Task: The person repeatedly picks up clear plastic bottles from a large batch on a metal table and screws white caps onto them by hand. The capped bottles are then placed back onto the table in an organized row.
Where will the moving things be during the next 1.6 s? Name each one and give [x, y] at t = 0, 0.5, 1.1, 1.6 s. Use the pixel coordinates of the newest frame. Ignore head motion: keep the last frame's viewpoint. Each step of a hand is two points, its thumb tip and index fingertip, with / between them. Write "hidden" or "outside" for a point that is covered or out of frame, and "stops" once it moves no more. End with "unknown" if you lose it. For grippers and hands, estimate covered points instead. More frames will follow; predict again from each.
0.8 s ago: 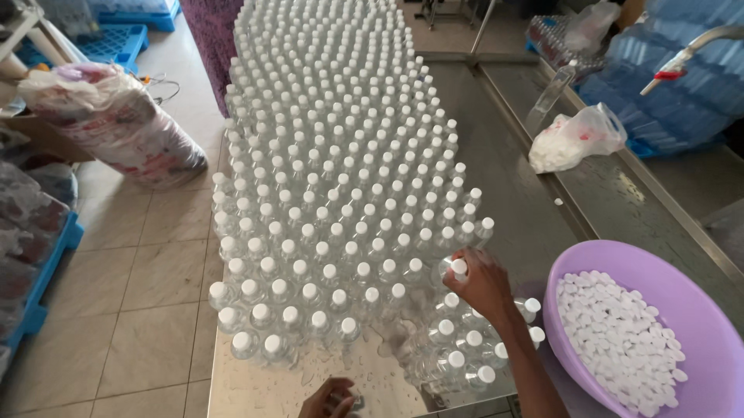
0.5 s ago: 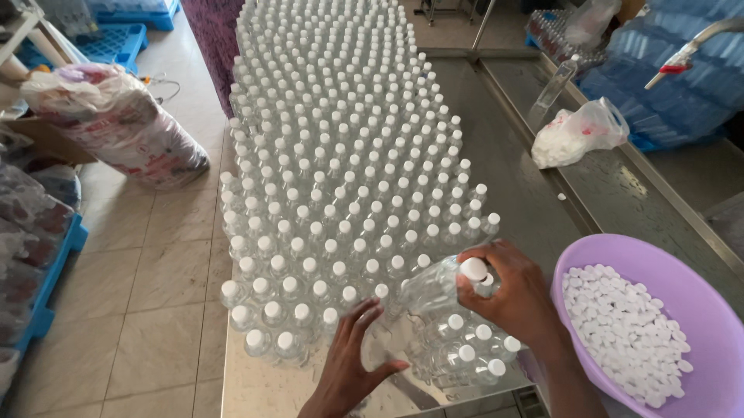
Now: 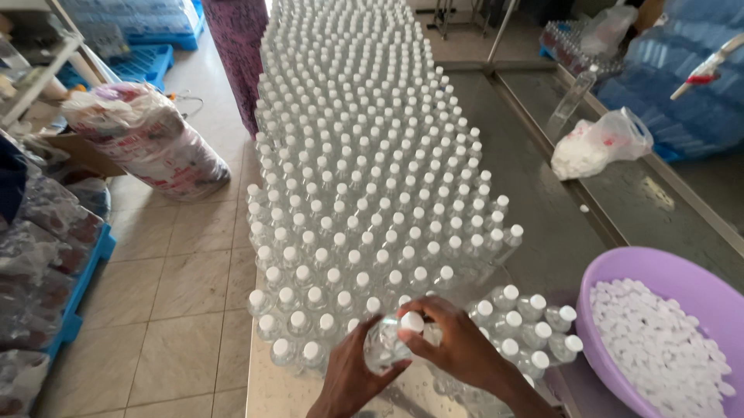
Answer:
clear plastic bottle with white cap: [391, 340] [436, 344] [447, 358] [435, 356]
left hand: [410, 364]/[381, 314] [432, 366]/[418, 322] [442, 379]/[421, 335] [430, 374]/[420, 330]
right hand: [401, 332]/[399, 319] [458, 322]/[478, 324] [495, 351]/[482, 331] [458, 329]/[492, 339]

